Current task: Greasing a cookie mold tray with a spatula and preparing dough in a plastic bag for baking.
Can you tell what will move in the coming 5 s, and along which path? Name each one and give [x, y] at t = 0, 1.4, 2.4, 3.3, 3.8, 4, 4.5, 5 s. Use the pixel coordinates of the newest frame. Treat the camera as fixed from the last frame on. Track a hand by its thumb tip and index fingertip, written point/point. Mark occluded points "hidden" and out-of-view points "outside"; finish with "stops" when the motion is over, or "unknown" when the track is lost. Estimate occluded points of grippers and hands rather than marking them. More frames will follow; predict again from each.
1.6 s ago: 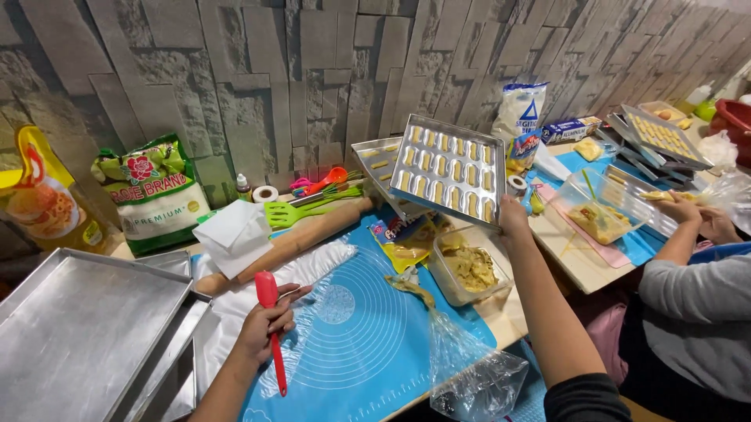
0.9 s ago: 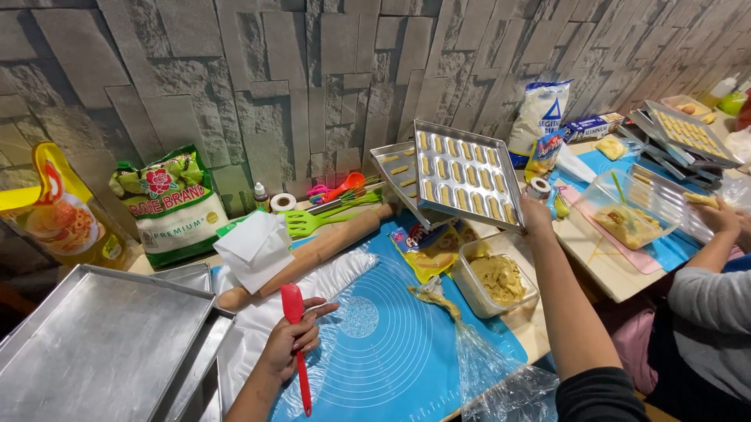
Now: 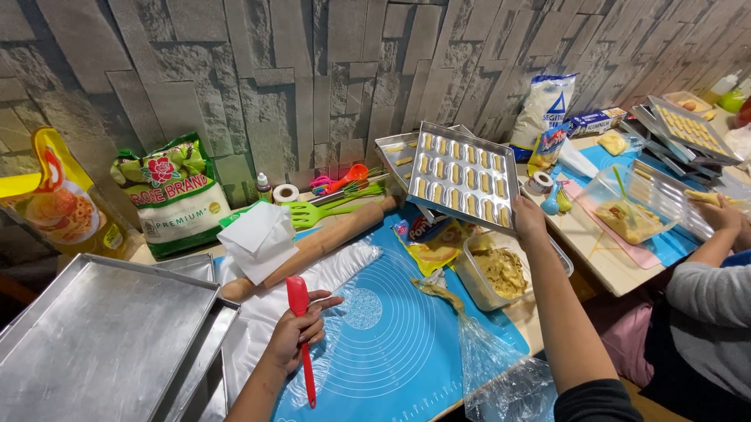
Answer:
metal cookie mold tray with piped dough: [464, 177] [478, 183] stops
red silicone spatula: [304, 338] [321, 357] [328, 355] [330, 358] [320, 366] [319, 361] [320, 354] [320, 354]
clear plastic piping bag with dough: [483, 348] [483, 348] [483, 348] [483, 348] [475, 371] [437, 344] [377, 372] [434, 344]
white tissue paper: [258, 239] [258, 239] [258, 239] [258, 239] [258, 239] [258, 239] [275, 255] [283, 250]
left hand: [316, 315]/[327, 294] [342, 332]/[348, 316] [346, 327]/[351, 318] [348, 330]/[339, 309] [334, 333]/[323, 304] [325, 339]/[325, 308] [306, 240]/[297, 242] [290, 252]/[276, 208]
right hand: [519, 197]/[512, 198] [619, 326]/[611, 317] outside [517, 331]/[512, 325] [457, 318]/[454, 314] [434, 298]/[432, 282] [388, 256]/[379, 259] [389, 257]/[382, 261]

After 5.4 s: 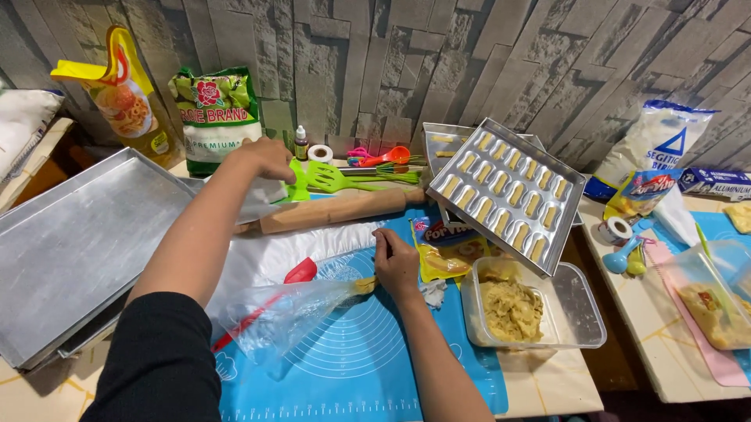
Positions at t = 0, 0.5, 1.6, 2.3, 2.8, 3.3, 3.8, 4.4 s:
clear plastic piping bag with dough: [299, 307] [299, 307] [299, 307] [299, 307] [328, 326] [328, 360] [321, 351] [297, 364]
green plastic dough scraper: hidden hidden [299, 158] [366, 207] [419, 220] [395, 293] [545, 364] [382, 276]
left hand: [290, 181]/[282, 175] [291, 179]/[290, 163] [292, 158]/[284, 147] [350, 189]/[355, 176] [368, 306]/[346, 287] [313, 358]/[341, 323] [335, 344]/[329, 328] [324, 343]/[334, 338]
right hand: [381, 232]/[374, 233] [381, 232]/[374, 236] [372, 234]/[365, 238] [414, 219]/[392, 218] [430, 213]/[427, 218] [401, 294]/[402, 288] [567, 372]/[566, 366] [388, 263]/[394, 265]

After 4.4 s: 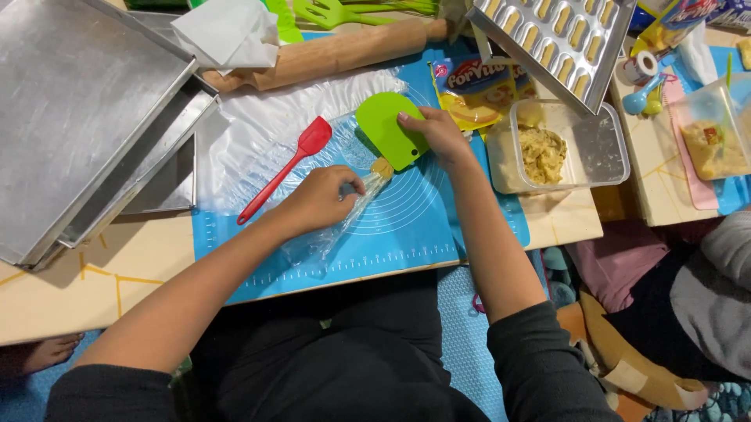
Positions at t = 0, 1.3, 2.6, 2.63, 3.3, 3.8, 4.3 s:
clear plastic piping bag with dough: [346, 211] [350, 188] [343, 218] [342, 218] [341, 186] [335, 208] [334, 204]
green plastic dough scraper: [393, 129] [345, 181] [339, 196] [338, 196] [329, 196] [334, 167] [338, 158]
left hand: [349, 197]/[357, 192] [360, 295]/[347, 216] [350, 276]/[347, 273] [350, 277]/[347, 275] [336, 252]/[340, 239] [332, 255]/[354, 239] [335, 268]/[360, 248]
right hand: [401, 113]/[404, 118] [351, 203]/[341, 171] [362, 212]/[340, 183] [360, 212]/[339, 183] [356, 214]/[332, 185] [354, 182]/[339, 152] [360, 174]/[345, 147]

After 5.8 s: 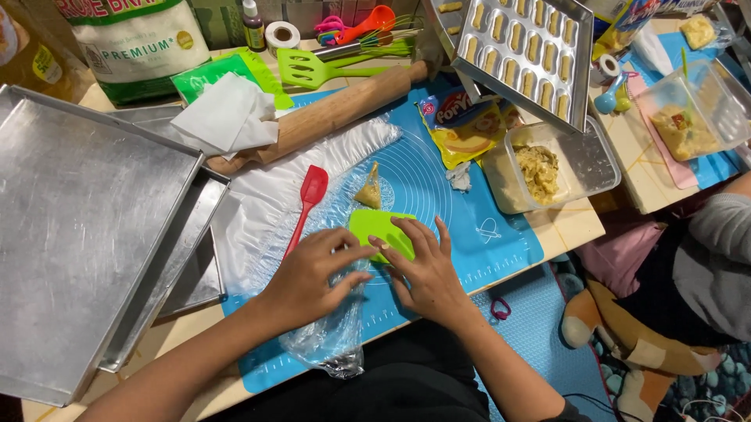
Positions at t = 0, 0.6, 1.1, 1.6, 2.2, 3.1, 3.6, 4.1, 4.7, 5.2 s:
clear plastic piping bag with dough: [341, 284] [341, 284] [341, 284] [341, 284] [341, 284] [341, 284] [358, 274] [359, 273] [362, 265] [363, 265]
green plastic dough scraper: [383, 234] [393, 233] [393, 233] [393, 233] [393, 233] [393, 233] [388, 232] [398, 194] [382, 188] [388, 194]
left hand: [364, 274]/[377, 251] [381, 268]/[387, 262] [372, 253]/[377, 252] [370, 266]/[383, 257] [355, 273]/[349, 263] [365, 290]/[350, 263] [367, 298]/[355, 270] [368, 293]/[361, 259] [376, 293]/[375, 245] [379, 300]/[384, 254]
right hand: [389, 263]/[374, 245] [391, 263]/[374, 270] [380, 258]/[379, 245] [549, 165]/[540, 172] [575, 175]/[563, 150] [564, 176]/[551, 169] [389, 261]/[389, 217] [416, 206]/[394, 192] [394, 216]/[374, 192] [421, 217]/[409, 192]

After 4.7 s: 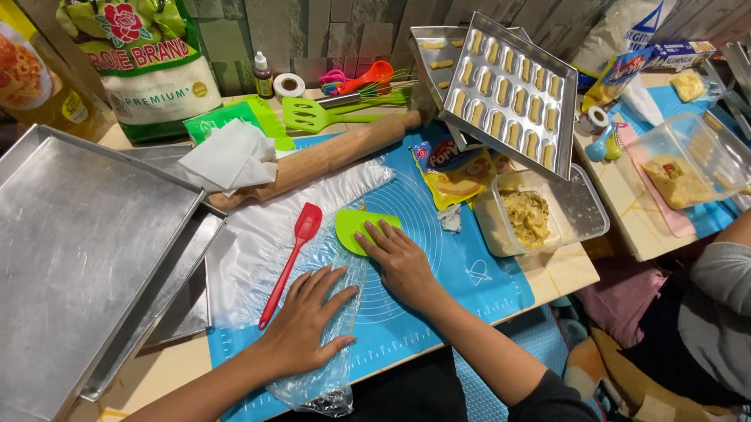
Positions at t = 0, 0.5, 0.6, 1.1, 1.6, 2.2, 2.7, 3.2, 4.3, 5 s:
clear plastic piping bag with dough: [338, 307] [340, 306] [342, 306] [330, 304] [338, 317] [340, 317] [346, 312] [350, 315] [361, 257] [366, 253]
green plastic dough scraper: [366, 231] [368, 237] [349, 274] [337, 263] [336, 256] [344, 270] [391, 210] [409, 220] stops
left hand: [354, 336]/[356, 287] [358, 345]/[365, 297] [360, 350]/[363, 309] [358, 355]/[356, 311] [362, 356]/[358, 305] [364, 357]/[360, 305] [360, 338]/[360, 300] [353, 224]/[350, 207] [349, 199]/[340, 188] [352, 202]/[346, 193]
right hand: [378, 258]/[357, 235] [399, 261]/[385, 236] [370, 295]/[354, 273] [344, 279]/[337, 254] [348, 270]/[340, 250] [359, 282]/[353, 263] [417, 237]/[407, 211] [396, 180]/[391, 144] [347, 181]/[341, 181] [350, 174]/[341, 176]

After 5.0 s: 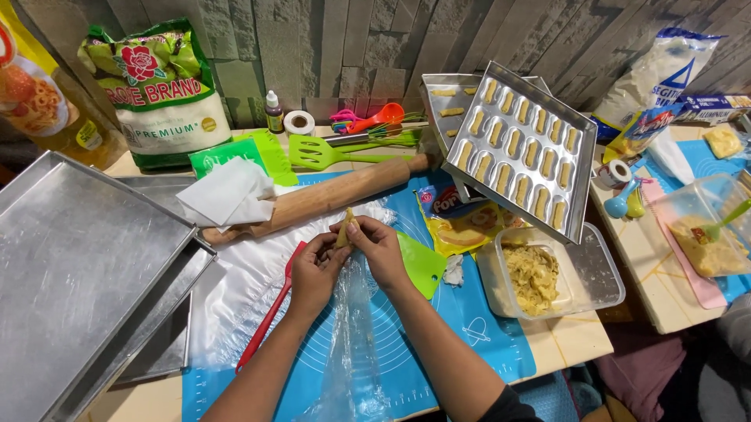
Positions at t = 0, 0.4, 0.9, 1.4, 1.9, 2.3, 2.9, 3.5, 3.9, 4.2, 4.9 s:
clear plastic piping bag with dough: [351, 316] [343, 333] [332, 337] [263, 383] [238, 393] [228, 402] [223, 404] [236, 402] [232, 410] [231, 413] outside
green plastic dough scraper: [417, 265] [417, 265] [417, 265] [417, 265] [401, 261] [358, 222] [303, 178] stops
clear plastic container of dough: [550, 272] [550, 272] [550, 272] [550, 272] [550, 272] [550, 272] [550, 272] [548, 284] [586, 344] [520, 359] [399, 330]
left hand: [348, 250]/[343, 238] [344, 249]/[339, 232] [321, 244]/[325, 232] [224, 292]/[244, 279] [197, 308]/[209, 289] [191, 311]/[203, 295] [201, 318]/[218, 301] [201, 311]/[218, 301] [200, 316]/[218, 303] [203, 318]/[229, 302] [191, 324]/[217, 301]
right hand: [345, 223]/[336, 225] [402, 263]/[400, 232] [562, 325]/[578, 315] [577, 332]/[584, 333] [396, 297]/[402, 246] [366, 216]/[362, 190] [418, 279]/[402, 275] [552, 331]/[557, 332] [605, 403]/[601, 393] outside [398, 404]/[393, 389]

